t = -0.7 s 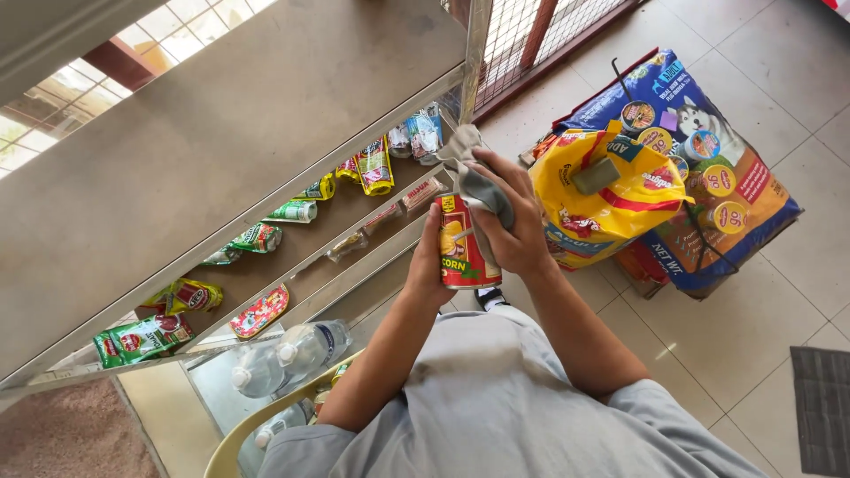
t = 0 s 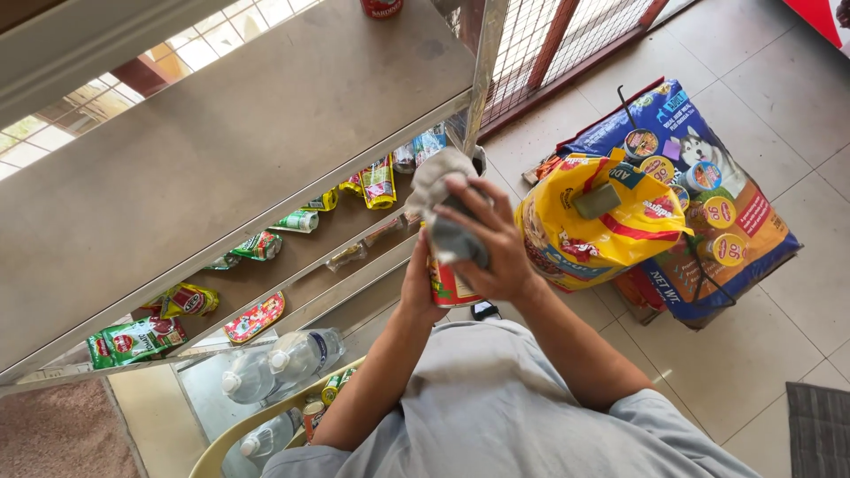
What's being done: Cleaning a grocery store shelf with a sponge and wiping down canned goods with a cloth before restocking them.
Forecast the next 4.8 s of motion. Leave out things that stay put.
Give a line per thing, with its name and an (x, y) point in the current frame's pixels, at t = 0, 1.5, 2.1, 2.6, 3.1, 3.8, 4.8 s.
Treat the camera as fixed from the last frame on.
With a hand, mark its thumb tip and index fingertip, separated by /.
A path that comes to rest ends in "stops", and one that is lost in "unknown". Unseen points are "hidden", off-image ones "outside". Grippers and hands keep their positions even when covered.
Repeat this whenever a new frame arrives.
red and yellow can of cream corn: (452, 270) (482, 234) (493, 260) (452, 266) (424, 273) (431, 302) (441, 245)
gray wiping cloth: (446, 210) (531, 229) (515, 219) (497, 269) (464, 278) (413, 270) (459, 213)
left hand: (412, 235)/(452, 239) (456, 219)/(486, 202) (455, 241)/(478, 230) (416, 243)/(443, 234) (388, 252)/(420, 247) (381, 255)/(433, 250) (397, 224)/(433, 206)
right hand: (444, 262)/(435, 210) (565, 281)/(514, 252) (539, 276)/(501, 247) (511, 303)/(476, 279) (467, 304)/(443, 285) (423, 321)/(391, 278) (481, 269)/(441, 239)

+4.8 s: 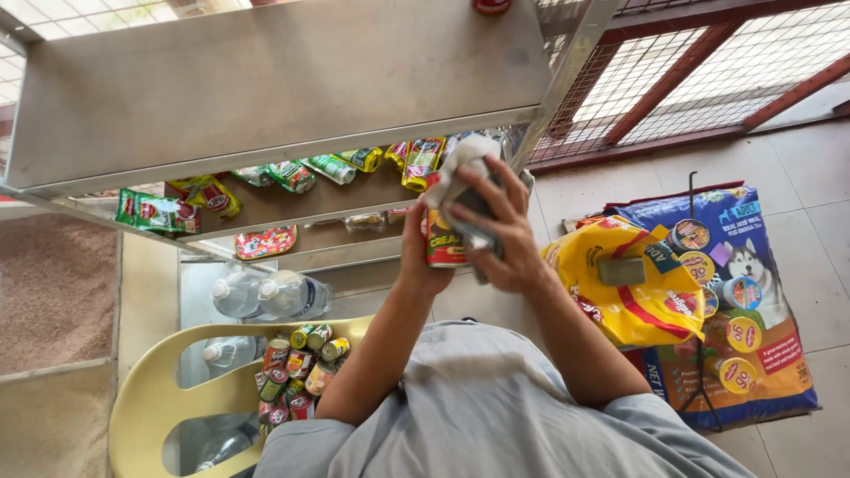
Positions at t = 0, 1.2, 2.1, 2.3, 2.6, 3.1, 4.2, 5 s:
red and yellow can of cream corn: (446, 228) (484, 236) (464, 233) (430, 211) (419, 245) (394, 247) (462, 225) (467, 173)
gray wiping cloth: (469, 194) (522, 231) (484, 209) (444, 241) (411, 213) (404, 229) (479, 210) (492, 199)
left hand: (415, 192)/(454, 191) (453, 208)/(491, 202) (430, 193)/(468, 195) (395, 194)/(439, 194) (390, 213)/(423, 215) (374, 221)/(403, 229) (445, 201)/(471, 204) (440, 154)/(476, 158)
right hand: (467, 253)/(443, 211) (552, 261)/(500, 240) (511, 214)/(463, 202) (478, 263)/(432, 261) (424, 226)/(395, 232) (410, 233)/(384, 231) (482, 199)/(460, 173) (515, 228)/(475, 217)

